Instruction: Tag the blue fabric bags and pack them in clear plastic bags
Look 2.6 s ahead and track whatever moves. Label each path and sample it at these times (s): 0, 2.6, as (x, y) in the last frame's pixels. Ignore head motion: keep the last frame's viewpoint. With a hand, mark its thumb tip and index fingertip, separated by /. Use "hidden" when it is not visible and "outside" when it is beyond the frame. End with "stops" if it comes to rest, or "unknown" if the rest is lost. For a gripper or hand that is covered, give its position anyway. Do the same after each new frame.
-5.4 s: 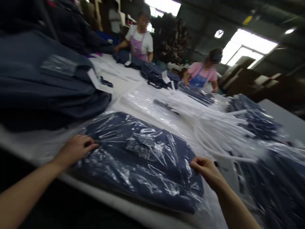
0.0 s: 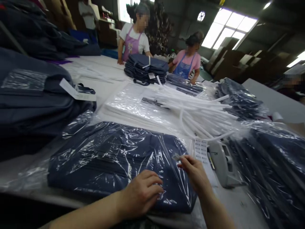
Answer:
blue fabric bag wrapped in clear plastic: (122, 162) (135, 141)
small white barcode sticker: (177, 158) (126, 138)
right hand: (181, 158)/(179, 160) (148, 166)/(154, 158)

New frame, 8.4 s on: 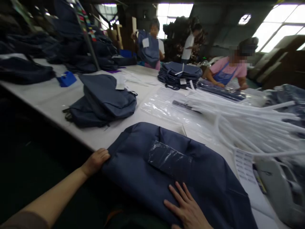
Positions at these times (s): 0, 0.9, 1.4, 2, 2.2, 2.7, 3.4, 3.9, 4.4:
blue fabric bag with clear pocket: (169, 177) (157, 173) (167, 156) (169, 154) (169, 153) (177, 155) (194, 160) stops
black and white QR code hang tag: hidden hidden hidden (180, 135) (180, 136) (184, 139) (191, 146) (186, 137) (191, 130)
black and white barcode hang tag: (190, 132) (190, 132) (190, 132) (180, 128) (183, 134) (205, 136) (208, 134) (212, 135) (214, 133)
right hand: (171, 228)/(164, 202) outside/(172, 218) (200, 160)/(193, 152) (180, 132)/(173, 123) (181, 132)/(177, 133) (203, 139)/(203, 140) (210, 141)/(208, 139) (217, 140)/(213, 140) (216, 139)/(213, 141)

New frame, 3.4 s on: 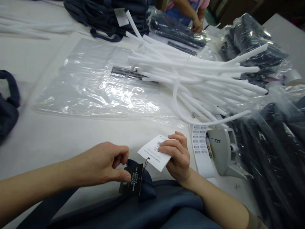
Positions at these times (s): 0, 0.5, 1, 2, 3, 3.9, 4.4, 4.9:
black and white QR code hang tag: (132, 178) (119, 170) (120, 159) (119, 160) (126, 140) (126, 141) (122, 140) (151, 130)
black and white barcode hang tag: (155, 152) (161, 157) (161, 163) (165, 171) (160, 136) (160, 136) (158, 136) (158, 134)
left hand: (128, 181)/(122, 171) (119, 165)/(118, 158) (114, 137)/(116, 149) (110, 155)/(111, 160) (119, 140)/(116, 121) (118, 143)/(120, 134) (117, 132)/(119, 125) (161, 125)/(161, 123)
right hand: (163, 149)/(159, 152) (171, 152)/(164, 155) (168, 160)/(162, 166) (167, 163)/(166, 145) (173, 125)/(175, 133) (174, 126)/(177, 133) (174, 127)/(177, 135) (155, 130)/(165, 124)

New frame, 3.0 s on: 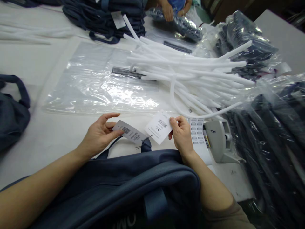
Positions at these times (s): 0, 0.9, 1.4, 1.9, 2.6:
black and white QR code hang tag: (130, 132) (130, 132) (126, 132) (151, 121) hidden
left hand: (125, 131)/(120, 116) (123, 134)/(124, 127) (122, 125)/(123, 119) (159, 116)/(159, 114) (137, 119)/(145, 113)
right hand: (171, 117)/(173, 125) (171, 117)/(174, 124) (171, 118)/(175, 125) (155, 120)/(163, 116) (128, 134)/(121, 134)

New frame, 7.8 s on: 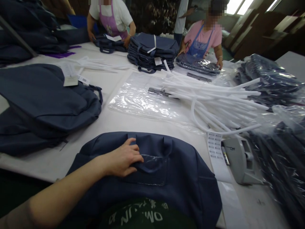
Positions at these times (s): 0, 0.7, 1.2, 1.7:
blue fabric bag with clear pocket: (145, 175) (146, 179) (144, 156) (144, 156)
left hand: (136, 167)/(141, 161) (151, 175)/(156, 168) (137, 106)/(136, 106) (135, 100)/(131, 102)

